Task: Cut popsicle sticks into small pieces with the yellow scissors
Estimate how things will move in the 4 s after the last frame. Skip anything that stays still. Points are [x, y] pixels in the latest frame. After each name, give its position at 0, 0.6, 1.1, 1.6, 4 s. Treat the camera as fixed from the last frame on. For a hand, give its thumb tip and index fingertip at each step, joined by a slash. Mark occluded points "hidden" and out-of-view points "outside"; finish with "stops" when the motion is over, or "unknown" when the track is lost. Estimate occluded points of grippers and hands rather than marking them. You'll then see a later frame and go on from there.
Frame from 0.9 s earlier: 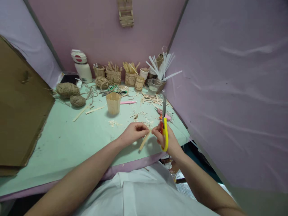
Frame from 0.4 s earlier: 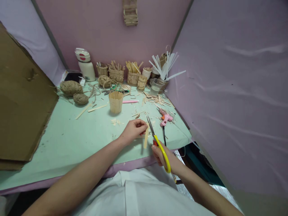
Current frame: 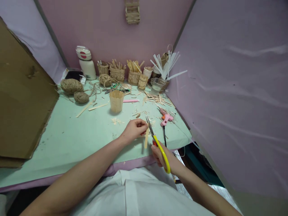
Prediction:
yellow and red scissors: [157, 142] [157, 142] [157, 142] [159, 144] [157, 127]
wooden popsicle stick: [147, 137] [147, 138] [147, 138] [145, 139] [145, 130]
right hand: [150, 146]/[154, 151] [151, 144]/[154, 151] [151, 144]/[155, 152] [153, 147]/[158, 153] [146, 134]/[151, 135]

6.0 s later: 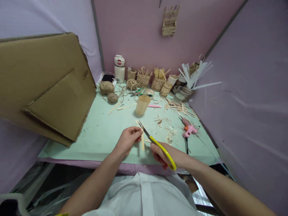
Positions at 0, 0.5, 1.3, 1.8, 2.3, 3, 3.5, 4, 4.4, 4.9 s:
yellow and red scissors: [155, 142] [154, 142] [161, 142] [196, 139] [186, 141] [184, 145] stops
wooden popsicle stick: [143, 139] [141, 139] [144, 147] [184, 134] [169, 133] [169, 135] [169, 136] [169, 136] [172, 134] [172, 134]
left hand: [145, 131]/[143, 132] [143, 131]/[142, 132] [148, 138]/[147, 138] [183, 135]/[182, 137] [175, 126]/[173, 127] [177, 129]/[174, 129] [177, 130]/[174, 130] [177, 130]/[174, 130] stops
right hand: [149, 145]/[157, 159] [147, 143]/[158, 159] [156, 141]/[162, 159] [199, 141]/[187, 148] [183, 143]/[181, 151] [183, 147]/[178, 153] [181, 147]/[178, 154] unknown

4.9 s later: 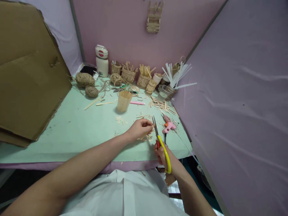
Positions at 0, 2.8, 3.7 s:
yellow and red scissors: [160, 140] [161, 146] [164, 141]
right hand: [158, 145]/[155, 150] [158, 150]/[159, 158] [161, 144]/[161, 151]

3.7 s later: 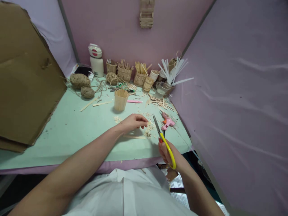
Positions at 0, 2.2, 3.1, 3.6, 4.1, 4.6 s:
yellow and red scissors: [162, 138] [157, 140] [158, 140] [158, 140] [161, 136] [164, 131]
wooden popsicle stick: [148, 124] [147, 132] [147, 133] [149, 131] stops
right hand: [160, 141]/[160, 149] [152, 143]/[154, 149] unknown

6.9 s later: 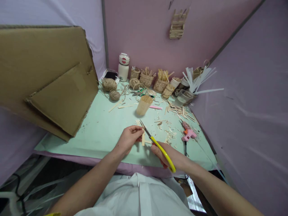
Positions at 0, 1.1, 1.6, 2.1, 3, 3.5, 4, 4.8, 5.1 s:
yellow and red scissors: [155, 142] [154, 142] [173, 146] [191, 148] [183, 150] [183, 150] [183, 150] [185, 152] [185, 153]
wooden popsicle stick: [143, 137] [142, 137] [157, 154] [175, 135] stops
left hand: [147, 130]/[144, 131] [145, 130]/[142, 131] [161, 148]/[160, 147] [181, 131]/[179, 131] [182, 134]/[177, 133] [182, 134]/[177, 134] [183, 135]/[178, 135] stops
right hand: [149, 147]/[158, 155] [148, 143]/[159, 154] [171, 147]/[176, 162] [193, 150]/[181, 156] [180, 152]/[178, 158] [180, 152]/[177, 159] [178, 154]/[178, 159] unknown

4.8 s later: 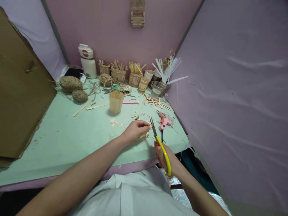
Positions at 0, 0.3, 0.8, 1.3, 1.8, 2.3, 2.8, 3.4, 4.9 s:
yellow and red scissors: [159, 142] [159, 143] [162, 145] [162, 147] [163, 148] [165, 129] [169, 122] [162, 136] [159, 139]
wooden popsicle stick: [146, 131] [147, 130] [148, 128] [148, 128] [147, 129] [147, 125] [153, 129] [147, 130] [148, 132]
left hand: [153, 127]/[151, 128] [153, 127]/[152, 128] [152, 126]/[150, 127] [151, 126]/[148, 125] [151, 126]/[147, 125] [149, 122]/[147, 122] [154, 131]/[152, 131] [153, 127]/[150, 126] [154, 130]/[152, 127]

